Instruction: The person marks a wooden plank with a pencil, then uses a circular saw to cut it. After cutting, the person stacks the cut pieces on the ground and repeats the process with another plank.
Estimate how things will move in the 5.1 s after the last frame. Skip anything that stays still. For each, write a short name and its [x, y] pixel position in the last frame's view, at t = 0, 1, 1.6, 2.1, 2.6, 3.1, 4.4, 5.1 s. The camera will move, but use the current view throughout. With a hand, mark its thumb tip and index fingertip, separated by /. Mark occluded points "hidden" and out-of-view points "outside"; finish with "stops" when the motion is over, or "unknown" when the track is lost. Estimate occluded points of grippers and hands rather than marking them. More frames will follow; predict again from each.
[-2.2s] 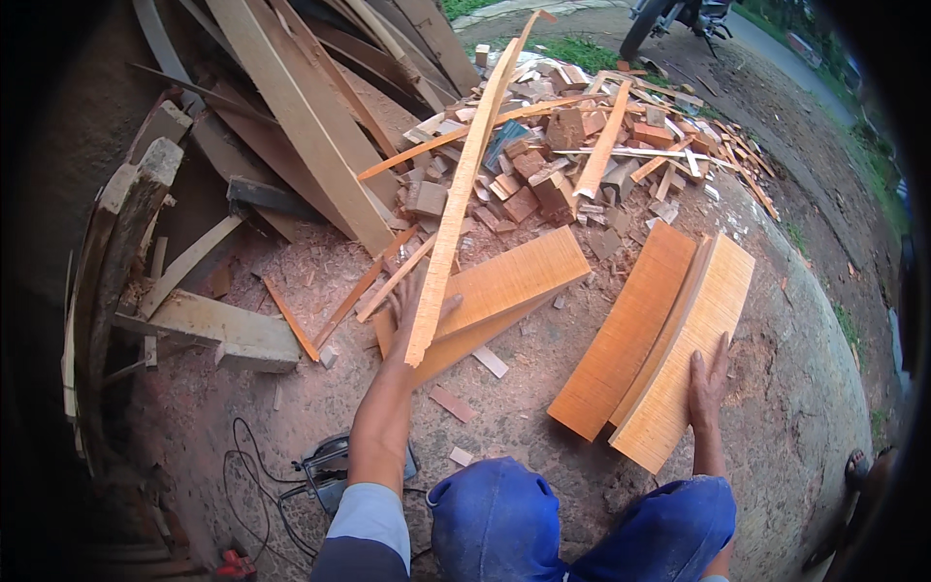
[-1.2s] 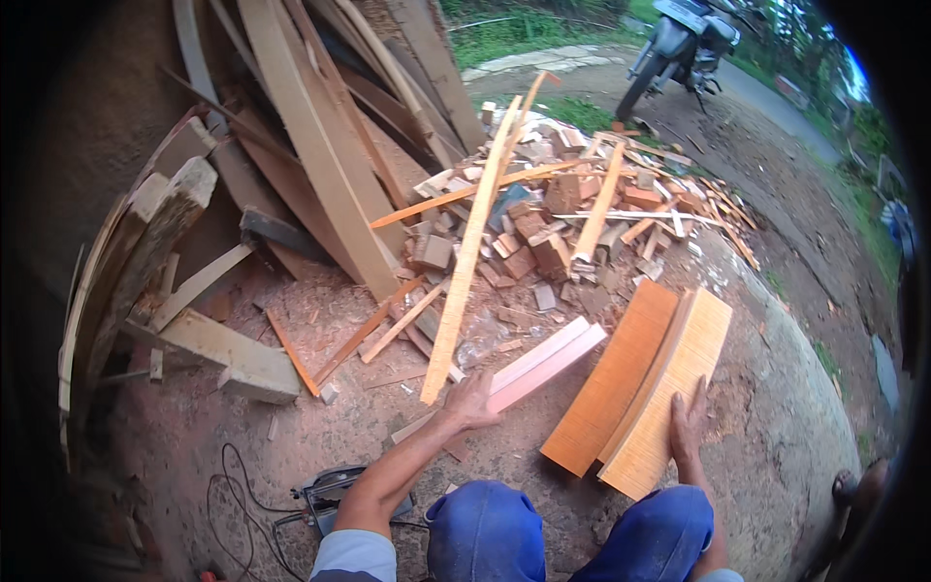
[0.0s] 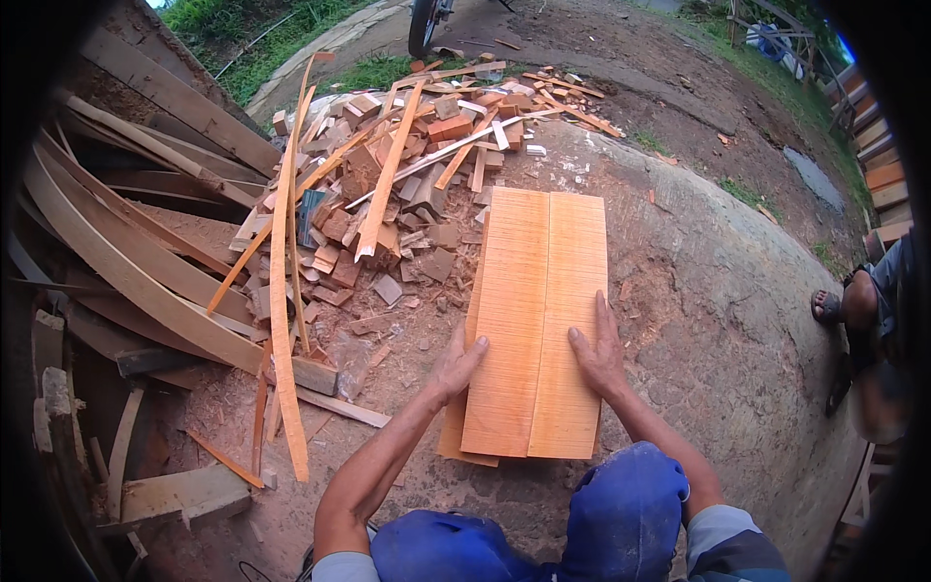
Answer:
pair of short orange boards: [508, 320] [479, 323] [479, 323] [479, 323] [479, 323] [479, 323] hidden hidden
left hand: [487, 337]/[466, 318] outside outside unknown
right hand: [573, 331]/[603, 292] [709, 543]/[707, 531] [641, 535]/[632, 500] outside unknown

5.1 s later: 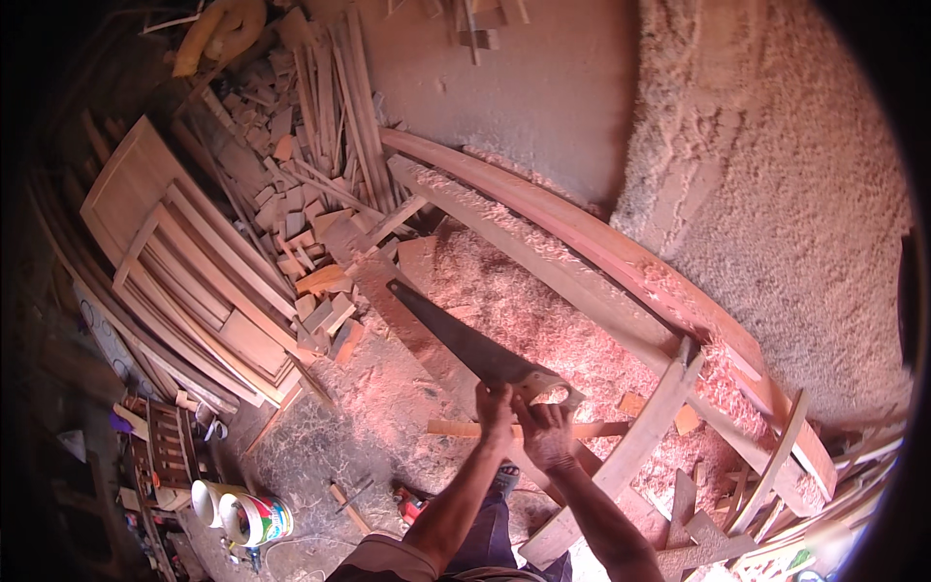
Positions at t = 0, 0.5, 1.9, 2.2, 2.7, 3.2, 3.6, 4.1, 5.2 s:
hand saw: [487, 356] [406, 311] [411, 305] stops
long reddish plank: [604, 244] [604, 244] [587, 251] [600, 247] [612, 252] [603, 261] [570, 275] [574, 297] [543, 417]
left hand: [506, 380]/[495, 377] [410, 321]/[415, 322] [626, 482]/[630, 446] [624, 480]/[631, 444] [625, 480]/[631, 443] [637, 466]/[630, 431] [524, 222]/[528, 241] [569, 289]/[566, 284] [529, 422]/[573, 436]
right hand: [528, 427]/[519, 401] [542, 477]/[551, 446] [743, 349]/[747, 345] [755, 338]/[757, 333] [765, 340]/[759, 349] [766, 378]/[761, 391] [747, 424]/[740, 438] [760, 492]/[756, 497] outside

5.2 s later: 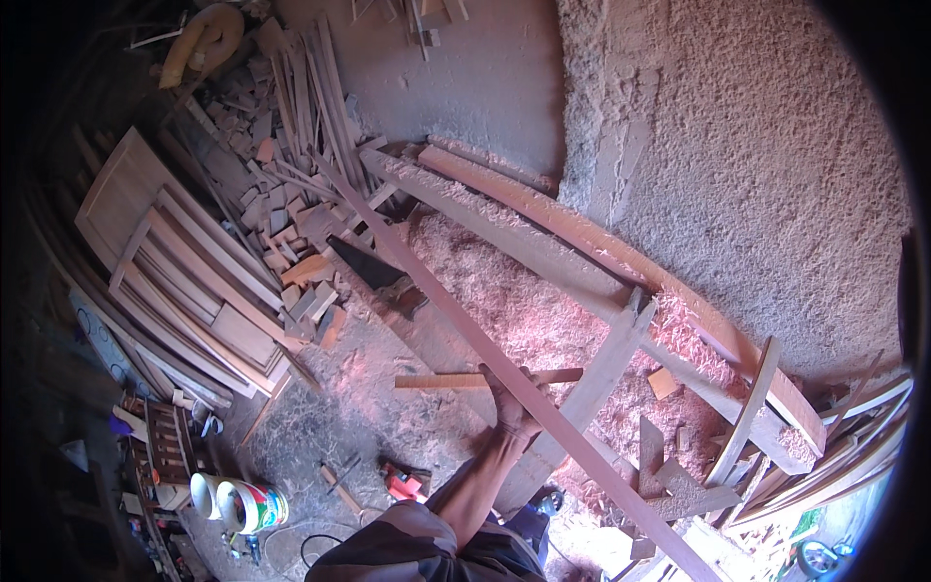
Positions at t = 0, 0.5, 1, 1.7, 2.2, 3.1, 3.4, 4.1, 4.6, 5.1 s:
long reddish plank: [495, 361] [509, 424] [576, 478] [592, 435] [562, 384] [543, 402] [512, 378] [503, 367] [569, 411] [584, 418]
wooden cutting guide jig: [676, 495] [676, 495] [676, 495] [676, 495] [639, 509] outside [642, 569] [680, 490] [671, 467] [669, 494]
left hand: [481, 365]/[522, 375] [444, 373]/[474, 382] [441, 356]/[460, 364] [450, 324]/[481, 324] [474, 307]/[497, 310] [475, 333]/[502, 335] [480, 347]/[506, 346] [475, 363]/[475, 386] [579, 435]/[580, 418] [604, 492]/[622, 455]
right hand: outside outside outside/[742, 572] [696, 540]/[696, 517] [643, 519]/[664, 524] outside outside [654, 516]/[682, 510] [652, 476]/[683, 461] [634, 543]/[627, 538]

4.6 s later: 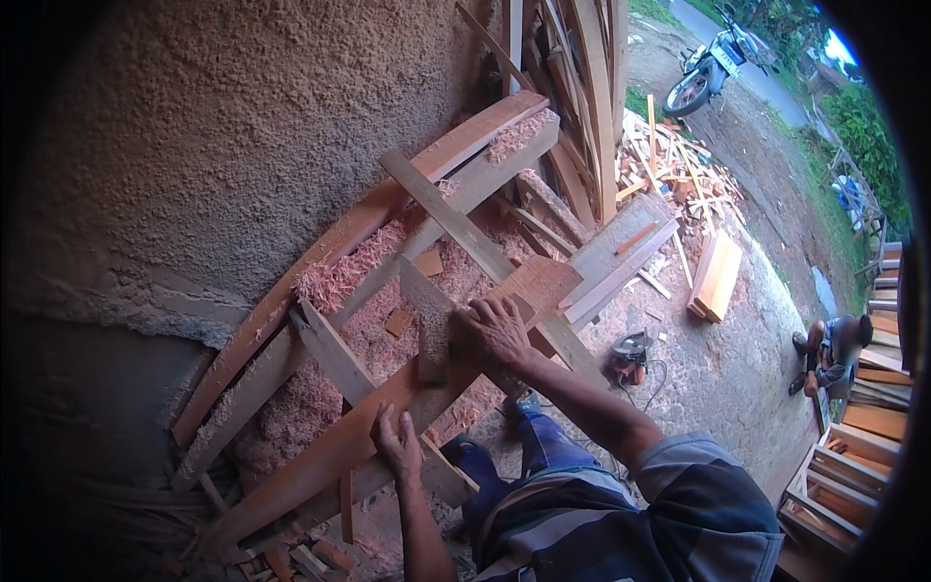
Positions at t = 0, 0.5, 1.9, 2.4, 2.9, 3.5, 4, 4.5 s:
long reddish plank: [390, 407] [391, 402] [426, 380] stops
wooden cutting guide jig: [463, 323] [491, 331] [539, 300] stops
orange carpenter pencil: [636, 239] [636, 239] [636, 239] [636, 239] [636, 239] [615, 237] [583, 254] [571, 247]
left hand: [403, 416]/[390, 408] [474, 396]/[440, 369] [527, 322]/[489, 284] [530, 323]/[488, 284] [528, 323]/[490, 285] [532, 321]/[492, 284] stops
right hand: [469, 343]/[462, 306] [542, 372]/[537, 375] [584, 338]/[576, 335] [584, 337]/[575, 337] [627, 267]/[625, 266] [627, 241]/[621, 234] [559, 257]/[575, 256] [549, 249]/[548, 258]

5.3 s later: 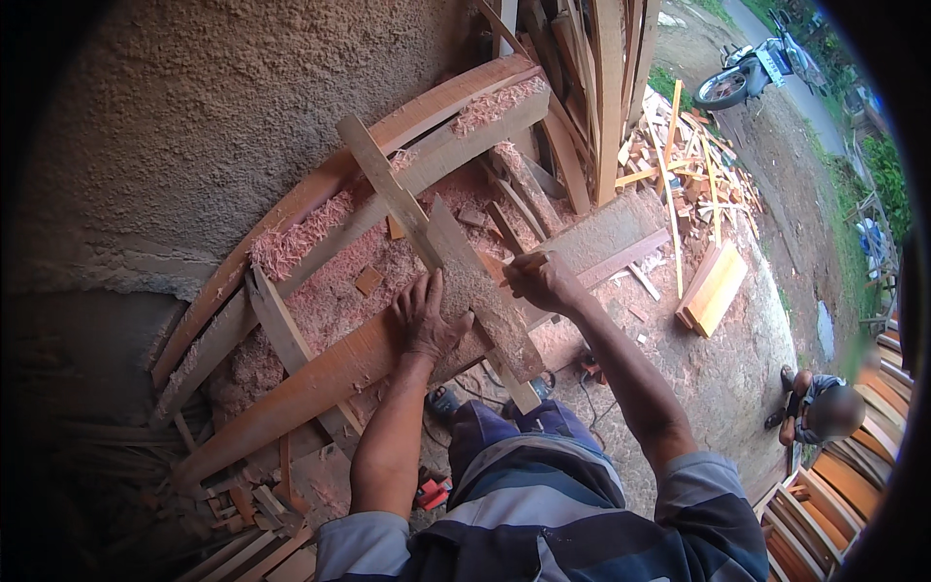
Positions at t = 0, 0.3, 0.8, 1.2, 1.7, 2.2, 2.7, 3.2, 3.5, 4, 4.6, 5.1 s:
long reddish plank: [354, 362] [354, 362] [354, 367] [347, 369] [330, 358] [321, 363] stops
wooden cutting guide jig: [483, 291] [482, 293] [570, 288] [452, 313] [436, 306] [421, 306] [424, 300] [424, 300] [424, 302] stops
orange carpenter pencil: [521, 275] [544, 325] [623, 347] [511, 358] [488, 342] [475, 340] [477, 338] [480, 338] [480, 337] [479, 335] [588, 253] [592, 248]
left hand: [476, 316]/[436, 268] [469, 315]/[436, 269] [405, 291]/[393, 287] [363, 331]/[355, 342] [361, 318]/[348, 309] [420, 329]/[381, 279] [417, 327]/[380, 283] [415, 330]/[379, 284] [413, 330]/[378, 284] [417, 328]/[377, 284] [413, 326]/[376, 286] [401, 329]/[363, 288]
right hand: [505, 270]/[515, 283] [538, 328]/[546, 331] [607, 334]/[603, 350] [504, 354]/[514, 364] [479, 343]/[484, 347] [465, 340]/[467, 346] [465, 338]/[465, 342] [463, 340]/[466, 348] [463, 340]/[466, 350] [463, 338]/[466, 348] [573, 262]/[563, 243] [597, 324]/[600, 317]

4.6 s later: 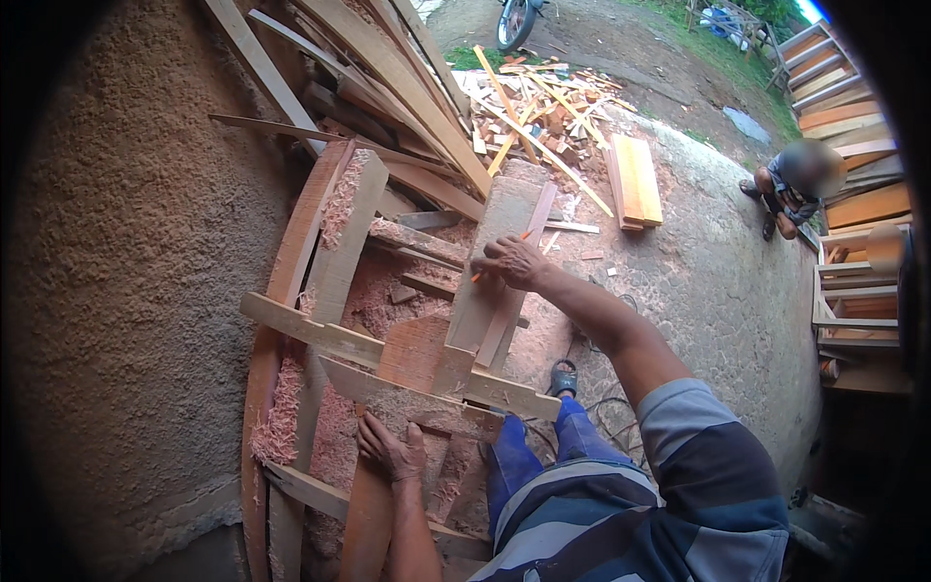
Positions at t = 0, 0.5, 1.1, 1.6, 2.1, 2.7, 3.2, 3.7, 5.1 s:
circular saw: [590, 311] [590, 311] [590, 311] [596, 316] [629, 313] [578, 354] [514, 395] [542, 398] [481, 397]
left hand: [415, 423]/[364, 414] [408, 432]/[355, 423] [406, 432]/[350, 427] [412, 432]/[353, 429] [411, 438]/[355, 428] [417, 421]/[364, 409] [420, 415]/[368, 404] stops
right hand: [498, 272]/[478, 265] [558, 301]/[556, 294] [578, 360]/[572, 350] [586, 348]/[580, 335] [630, 323]/[620, 306] [605, 387]/[604, 364] [549, 426]/[540, 395] [584, 442]/[574, 408] [526, 435]/[521, 414]

